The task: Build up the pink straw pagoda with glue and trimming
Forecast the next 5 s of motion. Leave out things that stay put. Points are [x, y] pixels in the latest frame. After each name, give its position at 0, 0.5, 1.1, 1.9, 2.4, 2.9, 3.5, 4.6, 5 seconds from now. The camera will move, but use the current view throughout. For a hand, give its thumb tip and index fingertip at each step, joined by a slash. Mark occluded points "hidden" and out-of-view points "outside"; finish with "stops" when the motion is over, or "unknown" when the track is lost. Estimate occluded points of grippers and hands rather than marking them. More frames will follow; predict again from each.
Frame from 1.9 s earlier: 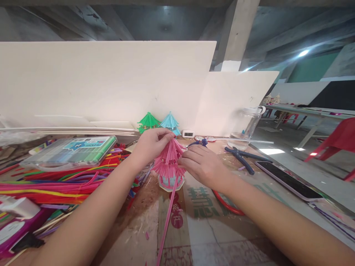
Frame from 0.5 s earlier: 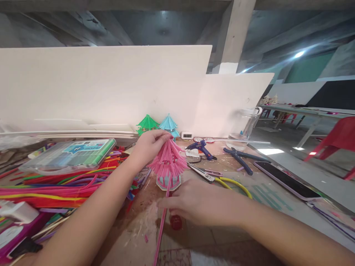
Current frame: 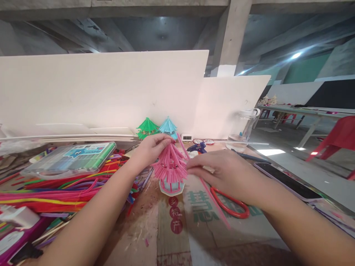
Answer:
long pink straw: [202, 180] [195, 149] [209, 174] [199, 198] [209, 176] [195, 182] [171, 155] [165, 138] [161, 135]
blue hot glue gun: [198, 147] [198, 147] [198, 147] [198, 147] [198, 147] [198, 147] hidden [198, 147] [211, 134]
left hand: [172, 140]/[174, 144] [175, 148]/[177, 140] [173, 140]/[173, 141] [171, 141]/[172, 143] [175, 143]/[174, 145] [178, 138]/[177, 141] [175, 129]/[177, 135] [173, 143]/[170, 148] [169, 139]/[166, 147]
right hand: [192, 170]/[185, 173] [197, 152]/[185, 140] [192, 155]/[195, 162] [184, 173]/[188, 179] [196, 153]/[203, 165] [184, 162]/[189, 171] [190, 149]/[197, 158] [198, 152]/[199, 150] [203, 137]/[202, 145]

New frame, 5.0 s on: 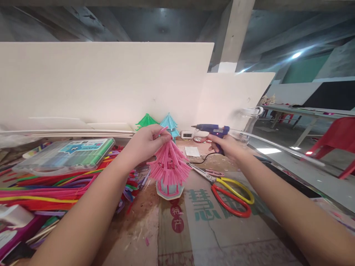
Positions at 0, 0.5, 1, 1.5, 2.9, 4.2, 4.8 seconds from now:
pink straw pagoda: [170, 169] [172, 170] [173, 170] [174, 170] [175, 171] stops
long pink straw: [163, 131] [163, 131] [166, 132] [166, 132] [166, 132] [173, 134] [172, 133]
blue hot glue gun: [214, 132] [211, 148] [206, 149] [206, 151] [205, 151] [210, 159] [212, 159]
left hand: [172, 136]/[167, 144] [172, 136]/[168, 145] [174, 137]/[170, 145] [174, 137]/[171, 146] [175, 138]/[170, 146] [180, 140]/[174, 148] [179, 140]/[172, 148]
right hand: [205, 134]/[203, 143] [201, 157]/[195, 153] [195, 158]/[191, 148] [194, 160]/[194, 148] [197, 162]/[193, 150] [201, 173]/[209, 169] [203, 172]/[199, 161]

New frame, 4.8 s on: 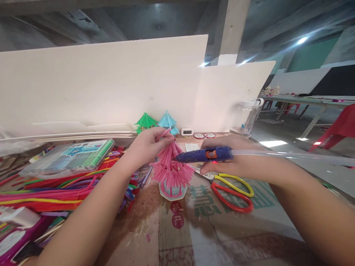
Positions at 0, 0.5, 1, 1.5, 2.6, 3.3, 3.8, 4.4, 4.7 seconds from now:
blue hot glue gun: [206, 155] [205, 156] [205, 156] [206, 155] [207, 152] [209, 147] [210, 145] [207, 152] [203, 157]
right hand: [198, 169]/[194, 158] [198, 169]/[195, 158] [197, 168]/[197, 158] [196, 168]/[196, 155] [195, 165]/[197, 151] [195, 160]/[199, 145] [197, 159]/[200, 146] [196, 163]/[197, 151] [195, 168]/[195, 157]

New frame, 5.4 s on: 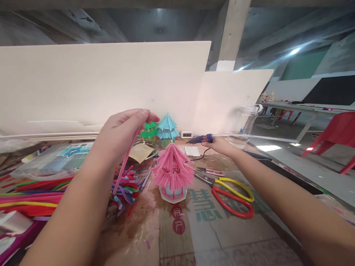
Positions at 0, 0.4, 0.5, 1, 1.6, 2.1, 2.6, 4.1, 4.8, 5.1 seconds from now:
pink straw pagoda: [173, 172] [173, 172] [173, 172] [173, 172] [173, 172] [175, 173] [181, 167] stops
long pink straw: [173, 143] [180, 152] [178, 153] [193, 175] [221, 192] [188, 158] [204, 203] [207, 207] [212, 211] [210, 209]
right hand: [201, 144]/[201, 143] [198, 145]/[199, 142] [199, 146]/[200, 144] [203, 140]/[205, 146] [192, 158]/[204, 176] [194, 161]/[194, 166] [189, 169]/[193, 177] [189, 172]/[190, 177] [193, 171]/[189, 175] [193, 171]/[189, 176]

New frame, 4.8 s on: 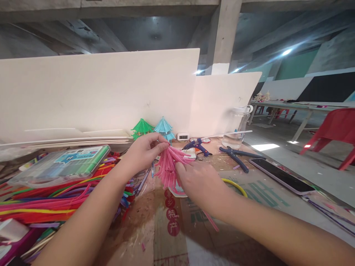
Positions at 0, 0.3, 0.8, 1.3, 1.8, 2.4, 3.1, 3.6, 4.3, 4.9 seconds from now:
pink straw pagoda: [172, 169] [172, 169] [171, 169] [172, 172] [172, 174] [165, 173] [164, 174] [169, 174] [171, 172] [169, 175]
long pink straw: [203, 211] [201, 210] [186, 198] [184, 203] [183, 204] [163, 202] [167, 207] [168, 211] [164, 199] [159, 200]
small metal craft tool: hidden hidden hidden hidden hidden hidden hidden hidden [197, 169] [195, 135]
left hand: [169, 143]/[166, 149] [170, 144]/[167, 149] [166, 142]/[164, 147] [169, 143]/[167, 148] [170, 144]/[168, 150] [164, 141]/[163, 146] [167, 144]/[167, 148] [172, 147]/[175, 150] [168, 140]/[167, 143] [166, 139]/[167, 142]
right hand: [186, 173]/[183, 177] [185, 173]/[182, 178] [178, 178]/[181, 177] [188, 176]/[182, 178] [187, 175]/[177, 175] [188, 161]/[194, 169] [180, 165]/[173, 164] [182, 158]/[179, 158] [205, 172]/[203, 173] [203, 135]/[191, 132]

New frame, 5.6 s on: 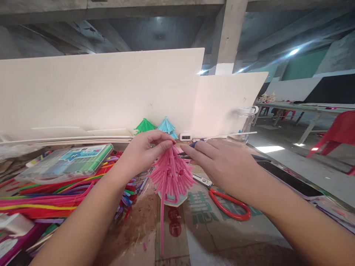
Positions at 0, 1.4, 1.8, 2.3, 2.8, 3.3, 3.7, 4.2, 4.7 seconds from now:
small metal craft tool: [182, 154] [185, 157] [186, 161] [185, 160] [187, 161] [185, 163] stops
right hand: [197, 158]/[184, 150] [195, 162]/[182, 155] [196, 162]/[182, 157] [196, 162]/[183, 159] [198, 164]/[187, 160] [199, 165]/[186, 161] [202, 165]/[187, 163] [197, 165]/[186, 160] [197, 165]/[185, 162]

